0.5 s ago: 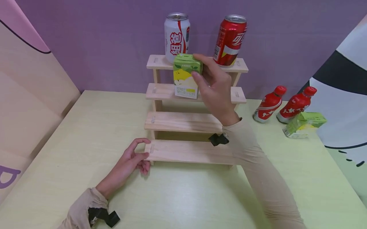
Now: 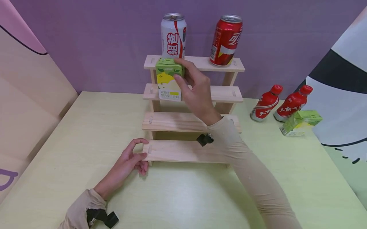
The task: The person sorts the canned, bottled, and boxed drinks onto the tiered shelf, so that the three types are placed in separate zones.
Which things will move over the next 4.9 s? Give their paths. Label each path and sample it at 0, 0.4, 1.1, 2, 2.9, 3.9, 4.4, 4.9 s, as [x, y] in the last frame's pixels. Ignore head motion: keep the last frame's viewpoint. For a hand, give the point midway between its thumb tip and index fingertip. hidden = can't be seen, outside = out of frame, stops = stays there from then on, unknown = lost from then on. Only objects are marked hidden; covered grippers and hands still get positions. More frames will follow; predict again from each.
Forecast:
right hand: [182, 71] [184, 69] [183, 72] [207, 90] [248, 105] [294, 99] [307, 103] [306, 111]

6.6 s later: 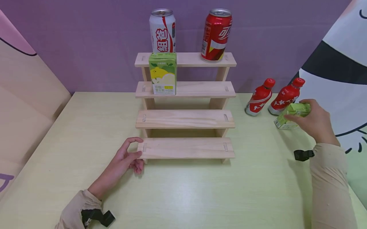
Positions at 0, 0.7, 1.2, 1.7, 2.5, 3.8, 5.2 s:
green and yellow juice carton: [291, 116] [290, 113] [288, 106] [283, 102] [273, 96] [254, 81] [217, 73]
right hand: [296, 108] [294, 103] [292, 97] [283, 95] [276, 88] [257, 72] [220, 61]

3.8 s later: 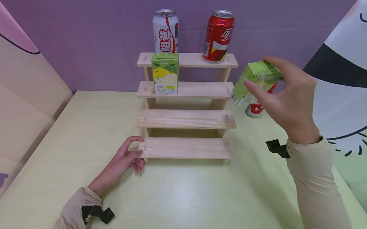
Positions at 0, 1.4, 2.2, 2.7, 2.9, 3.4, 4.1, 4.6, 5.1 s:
green and yellow juice carton: [255, 83] [220, 74] stops
right hand: [259, 74] [222, 62] [221, 63] [226, 67] [230, 70] [240, 79] [251, 85] [265, 85] [272, 87]

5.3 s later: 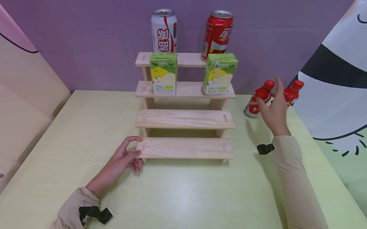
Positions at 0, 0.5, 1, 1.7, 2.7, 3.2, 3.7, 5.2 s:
small red bottle: [258, 99] [258, 99] [258, 99] [258, 99] [257, 97] [259, 94] [260, 91] [251, 95]
right hand: [270, 89] [270, 88] [266, 88] [265, 90] [262, 87] [264, 84] [264, 82] [259, 90]

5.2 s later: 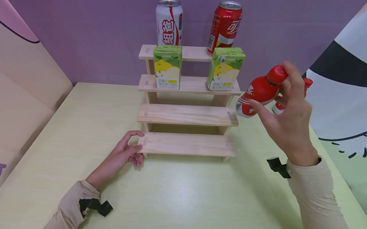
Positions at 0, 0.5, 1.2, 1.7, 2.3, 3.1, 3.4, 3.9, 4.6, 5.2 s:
small red bottle: [260, 92] [244, 93] [218, 93] [198, 94] [180, 95] [174, 95] [171, 94] stops
right hand: [268, 87] [250, 89] [222, 88] [202, 90] [182, 89] [176, 87] [174, 88] [175, 89] [184, 83] [210, 87]

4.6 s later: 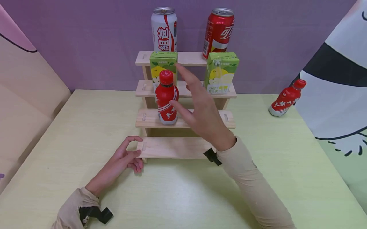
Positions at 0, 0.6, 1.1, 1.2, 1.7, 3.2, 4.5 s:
right hand: [180, 88] [205, 90] [256, 76] [266, 73] [294, 70] [294, 88] [289, 85]

